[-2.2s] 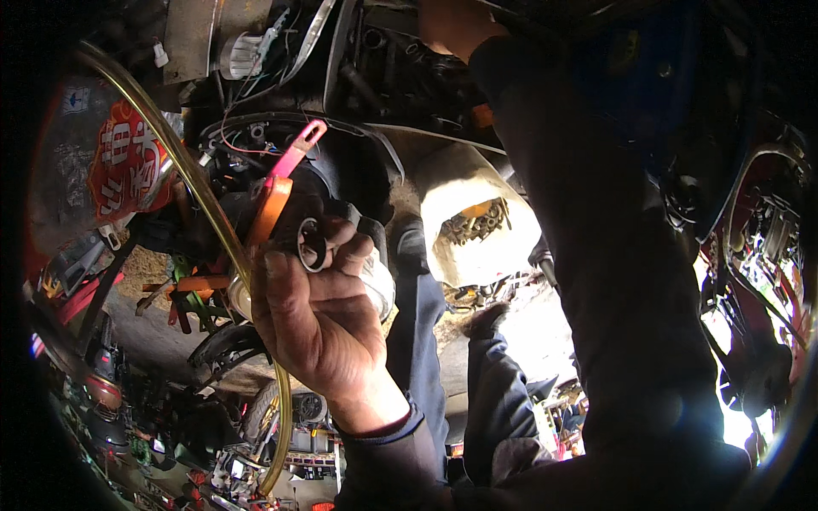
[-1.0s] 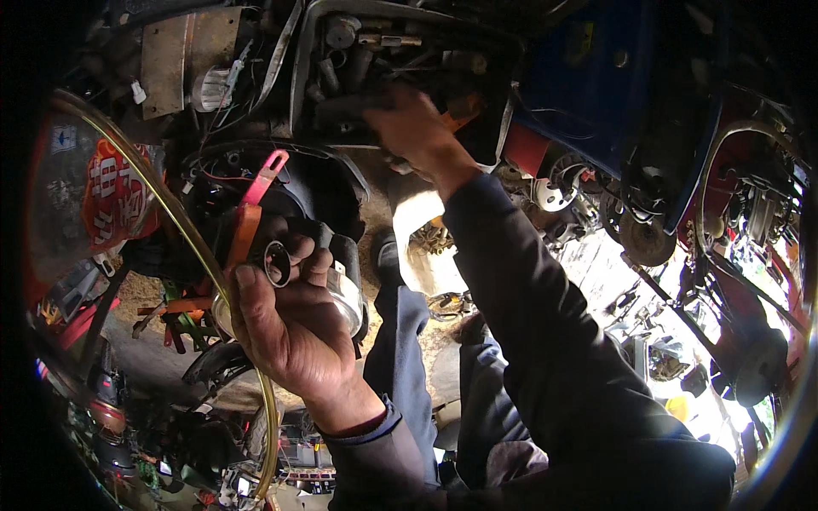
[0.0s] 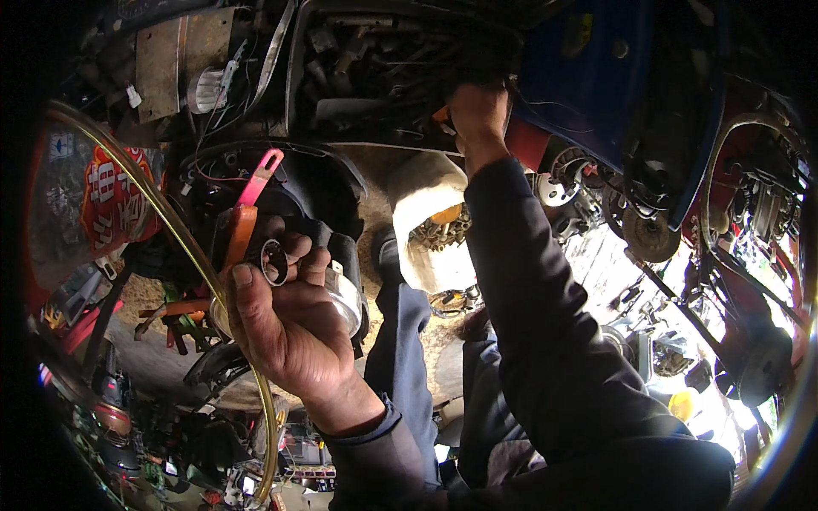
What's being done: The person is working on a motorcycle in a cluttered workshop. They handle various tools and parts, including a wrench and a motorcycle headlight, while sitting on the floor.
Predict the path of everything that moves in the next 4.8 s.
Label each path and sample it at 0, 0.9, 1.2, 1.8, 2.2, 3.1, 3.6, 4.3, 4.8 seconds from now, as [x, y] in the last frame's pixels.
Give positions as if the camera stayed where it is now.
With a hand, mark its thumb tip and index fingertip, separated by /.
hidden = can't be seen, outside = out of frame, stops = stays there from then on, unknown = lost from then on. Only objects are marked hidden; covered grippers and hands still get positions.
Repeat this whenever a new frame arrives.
left hand: [230, 279]/[246, 231] [234, 284]/[251, 233] [244, 269]/[254, 211] [242, 284]/[256, 228] [239, 285]/[256, 234] [240, 289]/[256, 237] [237, 282]/[258, 240] [237, 291]/[252, 249] [234, 292]/[257, 251]
right hand: [458, 82]/[454, 74] [443, 89]/[443, 88] [412, 112]/[410, 108] [466, 81]/[463, 84] [469, 93]/[456, 95] [460, 75]/[452, 80] [453, 107]/[450, 121] [469, 90]/[473, 105] [460, 106]/[465, 118]

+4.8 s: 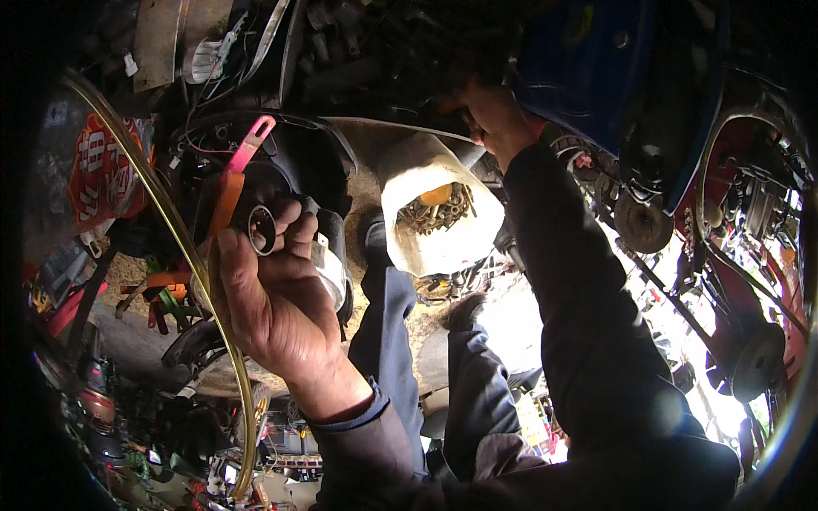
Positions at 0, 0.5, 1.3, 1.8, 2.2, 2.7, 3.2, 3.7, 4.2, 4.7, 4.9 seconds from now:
round metal ring part: [261, 230] [258, 231] [262, 225] [265, 226] [267, 225] [270, 222] [268, 228] [307, 242] hidden hidden hidden
short steel socket: hidden hidden hidden hidden hidden hidden hidden hidden [435, 238] [470, 156] [465, 127]
small orange tool: [449, 102] [488, 75] hidden hidden hidden hidden hidden [491, 96] stops
left hand: [214, 255]/[241, 212] [213, 242]/[220, 186] [218, 252]/[239, 207] [219, 257]/[243, 215] [223, 252]/[245, 205] [226, 250]/[250, 203] [222, 259]/[266, 217] [270, 264]/[286, 230] [401, 243]/[386, 225] [369, 232]/[366, 215] [361, 231]/[360, 214]
right hand: [456, 90]/[460, 102] [481, 87]/[488, 97] [436, 88]/[449, 81] [459, 70]/[465, 62] [454, 103]/[468, 93] [438, 90]/[441, 81] [469, 70]/[478, 58] [469, 164]/[469, 145] [400, 268]/[405, 202] [442, 151]/[451, 129] [443, 122]/[450, 103]

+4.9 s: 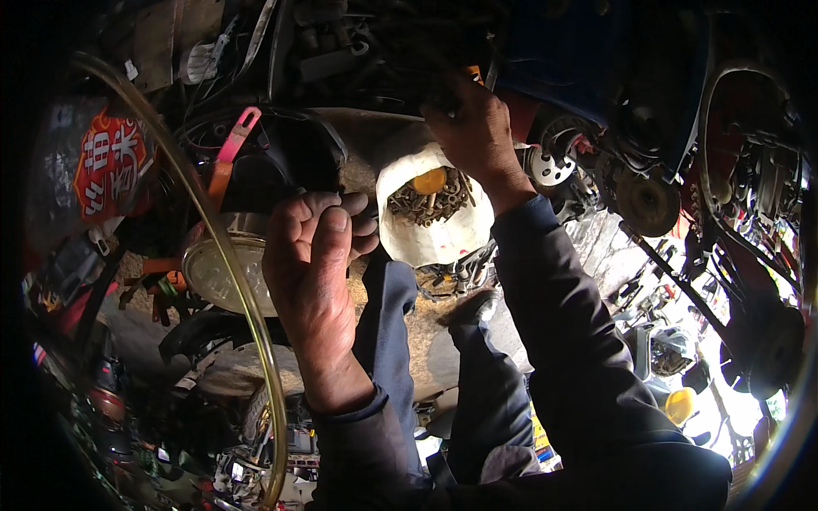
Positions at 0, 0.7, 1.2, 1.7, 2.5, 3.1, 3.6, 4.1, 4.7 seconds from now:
short steel socket: [447, 107] [438, 87] [439, 90] [422, 158] [525, 283] [538, 262] stops
bunch of wrenches, tools and cable: [458, 275] [458, 275] [458, 275] [458, 275] [458, 275] [458, 275] [498, 269] [477, 277] [455, 259]
left hand: [328, 207]/[336, 194] [325, 212]/[336, 198] [334, 213]/[341, 197] [358, 231]/[359, 215] [479, 277]/[468, 275] [446, 245]/[421, 227] [451, 244]/[420, 230] [420, 291]/[414, 290] [410, 258]/[393, 255]
right hand: [429, 107]/[436, 88] [425, 96]/[436, 56] [420, 97]/[437, 63] [406, 182]/[416, 160] [513, 284]/[516, 280] [531, 266]/[540, 260] [468, 272]/[480, 254] [437, 308]/[435, 298] [500, 260]/[502, 256]

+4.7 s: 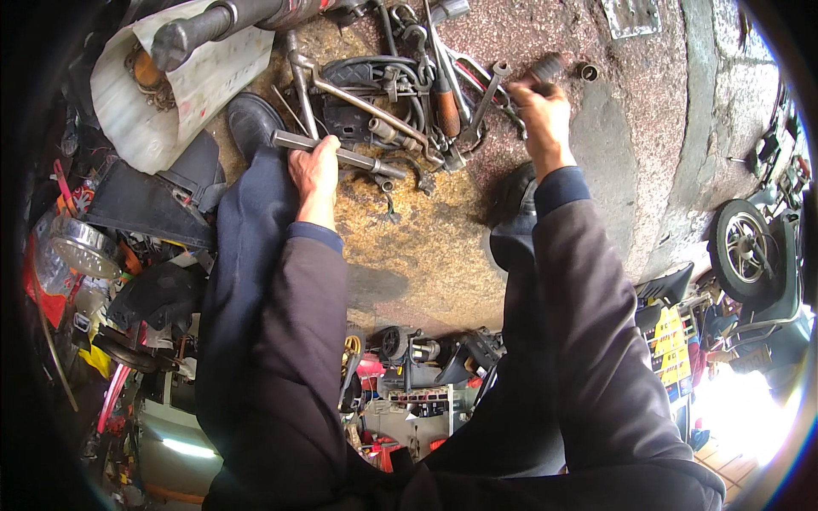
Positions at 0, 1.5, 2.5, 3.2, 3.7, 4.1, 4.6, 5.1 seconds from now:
bunch of wrenches, tools and cable: [381, 109] [371, 189] hidden hidden hidden [94, 47] hidden [115, 24]
stubby black and red tool: [543, 72] [502, 104] hidden hidden hidden hidden hidden hidden
left hand: [333, 139]/[321, 144] [367, 191]/[374, 187] unknown
right hand: [510, 87]/[518, 83] [459, 182]/[457, 150] unknown

